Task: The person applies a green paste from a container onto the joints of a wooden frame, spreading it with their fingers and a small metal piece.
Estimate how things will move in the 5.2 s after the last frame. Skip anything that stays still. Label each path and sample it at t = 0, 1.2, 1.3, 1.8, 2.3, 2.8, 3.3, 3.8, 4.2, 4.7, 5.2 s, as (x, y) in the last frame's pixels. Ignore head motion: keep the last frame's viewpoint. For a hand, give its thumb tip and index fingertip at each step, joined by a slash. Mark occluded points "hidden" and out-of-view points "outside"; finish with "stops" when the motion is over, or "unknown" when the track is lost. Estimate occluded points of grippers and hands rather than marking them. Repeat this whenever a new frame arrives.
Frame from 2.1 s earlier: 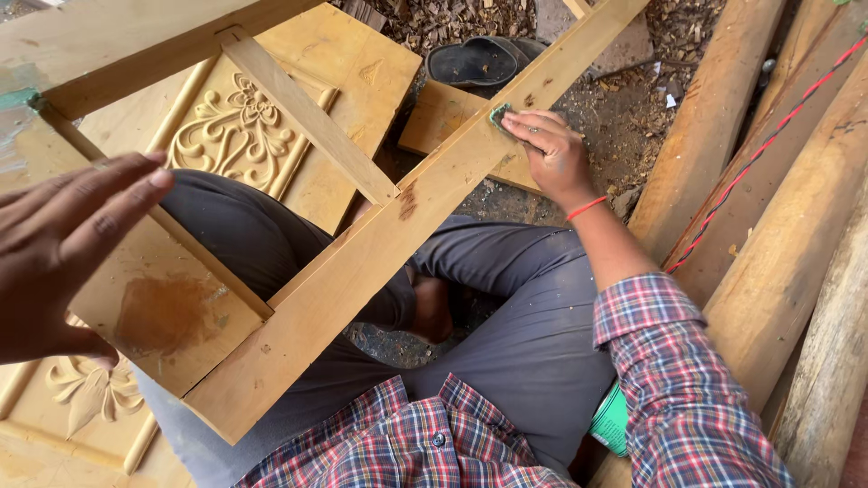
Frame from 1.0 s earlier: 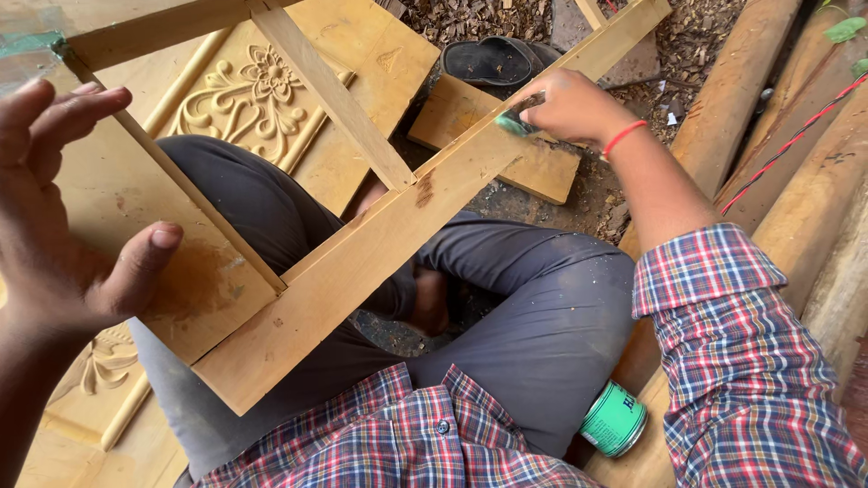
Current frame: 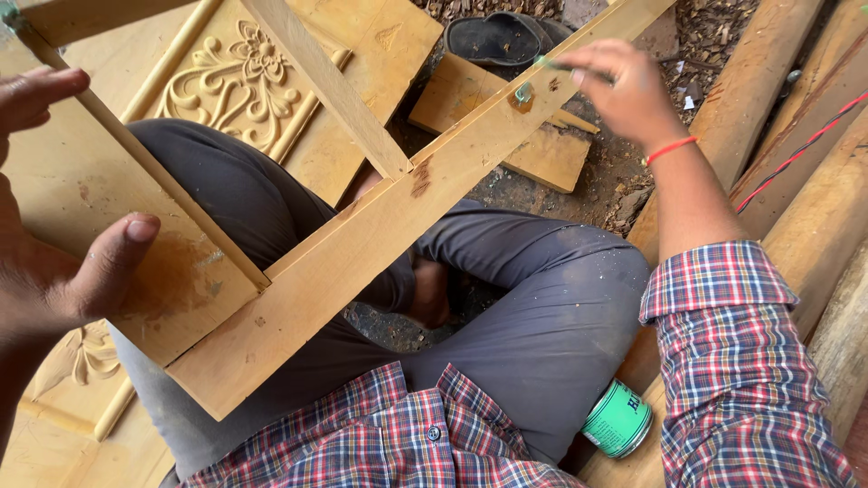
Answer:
light wooden frame: (410, 190) (419, 184) (419, 183) (426, 185) (417, 187) (411, 196) (408, 193) (413, 193) (414, 196) (401, 212) (397, 207)
small metal scraper: (559, 65) (580, 73) (581, 86) (595, 52) (557, 96) (616, 61) (633, 55) (593, 51) (524, 95) (448, 224) (430, 179)
left hand: (159, 212)/(59, 88) (145, 208)/(69, 102) (145, 208)/(63, 106) (162, 212)/(74, 108) (178, 215)/(58, 101) (154, 215)/(49, 111) (155, 211)/(54, 127) (170, 224)/(48, 106) (185, 216)/(67, 112) (187, 217)/(58, 127) (183, 216)/(68, 134)
right hand: (574, 85)/(559, 69) (596, 85)/(581, 72) (592, 93)/(578, 78) (604, 56)/(596, 37) (565, 102)/(552, 88) (618, 72)/(611, 51) (645, 68)/(632, 49) (607, 56)/(596, 39) (548, 111)/(534, 87) (481, 220)/(446, 208) (449, 180)/(434, 168)

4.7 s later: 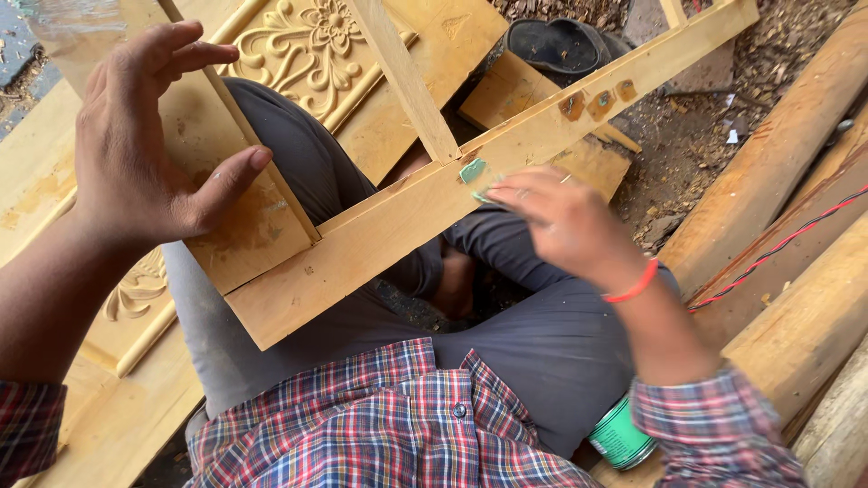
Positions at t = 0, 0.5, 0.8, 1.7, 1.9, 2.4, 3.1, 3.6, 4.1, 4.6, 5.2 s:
light wooden frame: (458, 178) (455, 173) (452, 171) (451, 178) (449, 179) (442, 179) (436, 186) (449, 184) (443, 185) (421, 200) (402, 216)
small metal scraper: (494, 202) (479, 159) (457, 169) (491, 159) (483, 170) (489, 142) (476, 166) (499, 146) (463, 152) (261, 291) (240, 316)
left hand: (261, 150)/(176, 39) (257, 148)/(181, 48) (261, 146)/(171, 37) (261, 155)/(178, 47) (262, 159)/(180, 52) (261, 159)/(178, 58) (258, 164)/(176, 67) (238, 207)/(182, 117) (238, 295)/(240, 153) (244, 303)/(222, 165) (245, 306)/(210, 151)
right hand: (525, 203)/(495, 186) (498, 162)/(484, 149) (480, 166)/(463, 154) (530, 162)/(483, 147) (522, 175)/(476, 161) (495, 148)/(488, 145) (509, 170)/(473, 156) (509, 150)/(498, 136) (484, 173)/(465, 147) (301, 325)/(248, 302) (285, 310)/(242, 301)

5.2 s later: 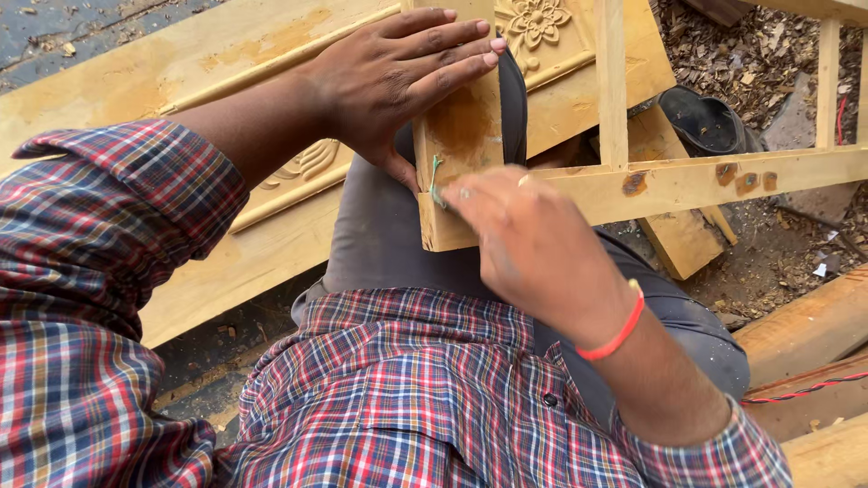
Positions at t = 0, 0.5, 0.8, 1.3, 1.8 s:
small metal scraper: (446, 201) (460, 218) (456, 156) (493, 199) (501, 231)
right hand: (488, 215)/(454, 189) (512, 228)/(465, 208) (492, 164)/(461, 142) (543, 203)/(493, 181) (550, 244)/(496, 214)

